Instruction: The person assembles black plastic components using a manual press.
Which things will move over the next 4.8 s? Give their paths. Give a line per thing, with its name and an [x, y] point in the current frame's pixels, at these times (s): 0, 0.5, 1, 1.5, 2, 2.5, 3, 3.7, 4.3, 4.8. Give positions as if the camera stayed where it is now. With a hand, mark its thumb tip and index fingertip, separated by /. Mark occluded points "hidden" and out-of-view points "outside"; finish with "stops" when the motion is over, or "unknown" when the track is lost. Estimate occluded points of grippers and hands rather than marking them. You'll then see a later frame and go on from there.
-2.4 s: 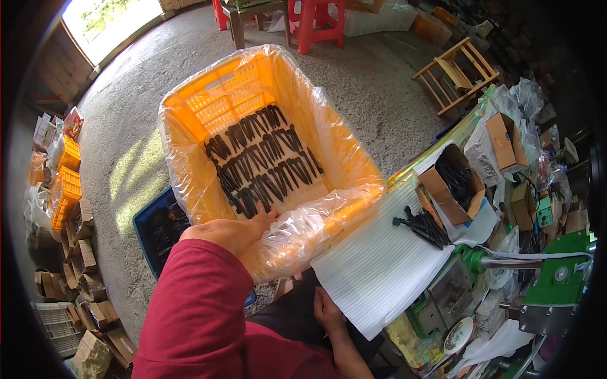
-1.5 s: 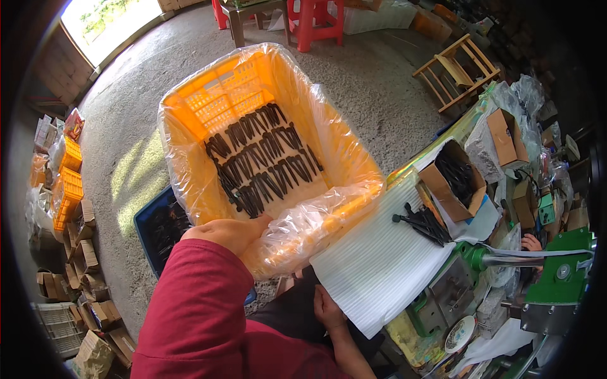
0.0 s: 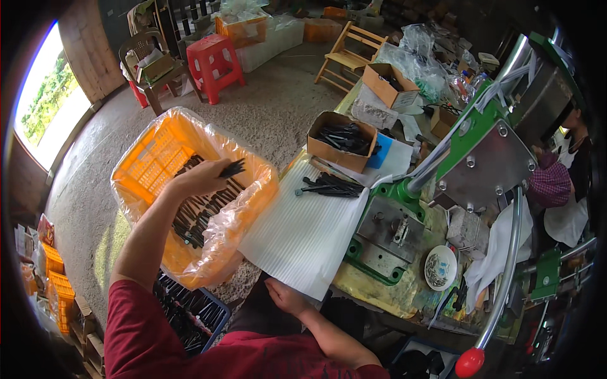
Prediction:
bunch of black plastic parts: [230, 170] [353, 176] [353, 180] [348, 178] [339, 174] hidden hidden hidden hidden hidden
slim black plastic part: hidden hidden hidden hidden hidden [310, 186] [305, 217] [298, 212] stops
left hand: [224, 185]/[230, 171] [341, 177]/[349, 169] [344, 178]/[353, 172] [340, 168]/[355, 165] [306, 193]/[306, 184] [301, 192]/[299, 186] [293, 229]/[292, 225] [289, 225]/[289, 221] stops
right hand: [269, 286]/[269, 282] [271, 284]/[270, 275] [272, 281]/[270, 273] [272, 281]/[270, 273] [270, 284]/[269, 275] [271, 285]/[270, 281] [270, 287]/[271, 283] [282, 284]/[283, 281] stops

